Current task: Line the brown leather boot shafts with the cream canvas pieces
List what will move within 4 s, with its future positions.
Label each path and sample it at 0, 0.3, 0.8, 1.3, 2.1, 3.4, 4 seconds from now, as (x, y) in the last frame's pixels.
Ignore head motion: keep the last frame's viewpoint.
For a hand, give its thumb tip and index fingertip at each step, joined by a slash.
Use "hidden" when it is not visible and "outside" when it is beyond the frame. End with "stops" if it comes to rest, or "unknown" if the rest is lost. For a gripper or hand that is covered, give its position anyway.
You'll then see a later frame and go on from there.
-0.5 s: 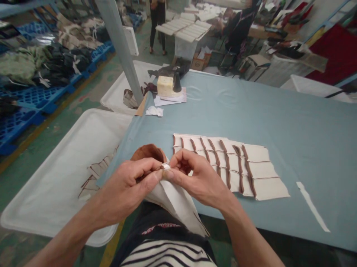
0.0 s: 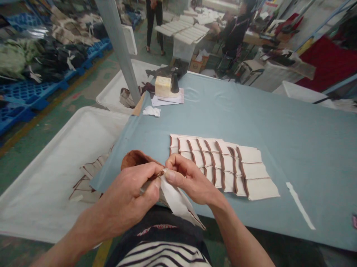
cream canvas and brown leather boot shaft: (162, 189) (166, 196) (164, 192) (165, 199) (171, 204) (139, 214) (128, 215)
white fabric strip: (173, 194) (173, 199) (176, 204) (173, 212) (170, 236) outside (44, 266)
left hand: (157, 176)/(160, 189) (159, 173)/(159, 185) (164, 177)/(170, 187) (159, 182)/(167, 182) (155, 205)/(167, 200) (80, 229)/(81, 244) (81, 215)/(70, 229)
right hand: (160, 173)/(170, 177) (164, 168)/(168, 178) (167, 184)/(165, 165) (172, 184)/(181, 187) (180, 204)/(177, 211) (84, 221)/(111, 232) (54, 214)/(87, 234)

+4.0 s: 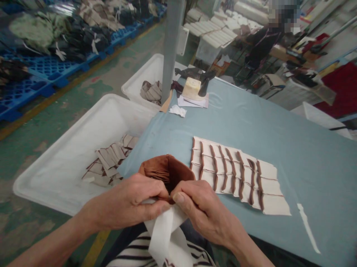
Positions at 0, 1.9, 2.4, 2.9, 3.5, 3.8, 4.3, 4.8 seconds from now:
cream canvas and brown leather boot shaft: (167, 204) hidden hidden (117, 162) stops
cream canvas and brown leather boot shaft: (196, 156) (196, 156) (196, 156) (196, 156) (198, 154) (213, 159) (236, 182) (259, 197)

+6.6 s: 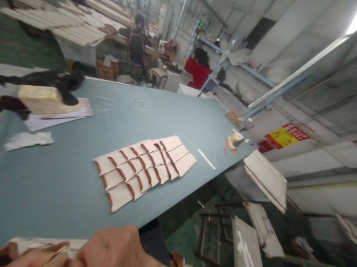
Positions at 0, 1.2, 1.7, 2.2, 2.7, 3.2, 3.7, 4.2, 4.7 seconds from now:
cream canvas and brown leather boot shaft: hidden hidden hidden (60, 254) (63, 247) (77, 229) (94, 224) (88, 234) (100, 247)
long white fabric strip: (206, 159) (208, 155) (172, 179) (102, 234) (101, 230) (114, 213) (110, 211) (108, 221) (148, 186)

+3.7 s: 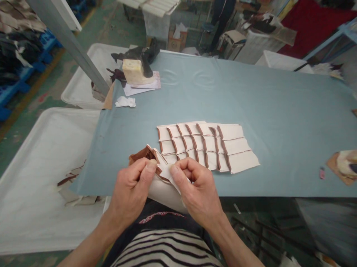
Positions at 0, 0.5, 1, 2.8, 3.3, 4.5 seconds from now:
cream canvas and brown leather boot shaft: (161, 182) (157, 187) (161, 200) (188, 201) (182, 198) (165, 205)
long white fabric strip: (170, 174) (167, 182) (214, 171) (213, 167) (208, 181) (174, 180)
left hand: (153, 164)/(152, 180) (162, 168)/(159, 179) (165, 170)/(168, 179) (201, 178)/(208, 163) (193, 170)/(191, 174) (170, 177)/(163, 196)
right hand: (171, 166)/(174, 178) (166, 169)/(168, 180) (242, 114)/(235, 133) (233, 133)/(229, 143) (231, 158)/(224, 164) (207, 163)/(210, 158)

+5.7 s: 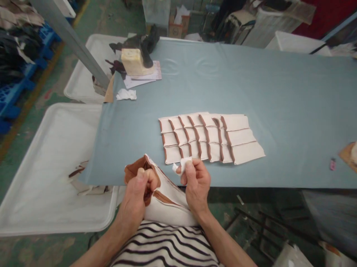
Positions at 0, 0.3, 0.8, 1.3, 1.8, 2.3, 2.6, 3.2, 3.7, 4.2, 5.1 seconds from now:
cream canvas and brown leather boot shaft: (159, 195) (155, 197) (149, 175) (150, 181) (159, 178) (159, 175) (155, 174) (154, 189) (158, 205) (159, 203) (163, 185)
long white fabric strip: (183, 165) (174, 172) (165, 183) (169, 175) (171, 173) (169, 172) (167, 171) (155, 175) (175, 217) (173, 211) (166, 207)
left hand: (146, 170)/(153, 193) (156, 201)/(156, 209) (150, 175)/(155, 191) (154, 174)/(165, 185) (155, 170)/(168, 174) (156, 168)/(162, 176) (152, 168)/(158, 177) (148, 170)/(150, 182) (152, 179)/(141, 202) (150, 179)/(159, 186) (149, 170)/(157, 177)
right hand: (187, 161)/(182, 169) (179, 170)/(178, 177) (162, 175)/(164, 183) (164, 168)/(167, 176) (165, 163)/(165, 169) (164, 162)/(162, 166) (160, 164)/(163, 169) (158, 158)/(165, 173) (147, 190)/(157, 170) (163, 177)/(175, 185) (167, 171)/(166, 181)

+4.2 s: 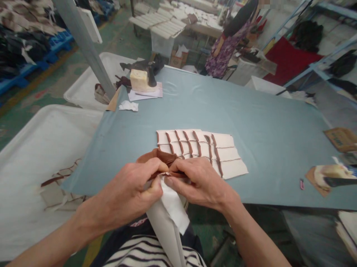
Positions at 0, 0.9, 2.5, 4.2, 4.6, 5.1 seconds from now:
cream canvas and brown leather boot shaft: (163, 199) (169, 182) (159, 178) (162, 181) (161, 176) (160, 176)
long white fabric strip: (175, 206) (171, 199) hidden hidden hidden hidden
left hand: (157, 177)/(164, 184) (158, 169)/(163, 176) (147, 165)/(148, 173) unknown
right hand: (167, 177)/(176, 185) (172, 171)/(170, 180) (154, 192)/(173, 178) (170, 166)/(174, 170) (171, 169)/(170, 174) (168, 164)/(172, 176)

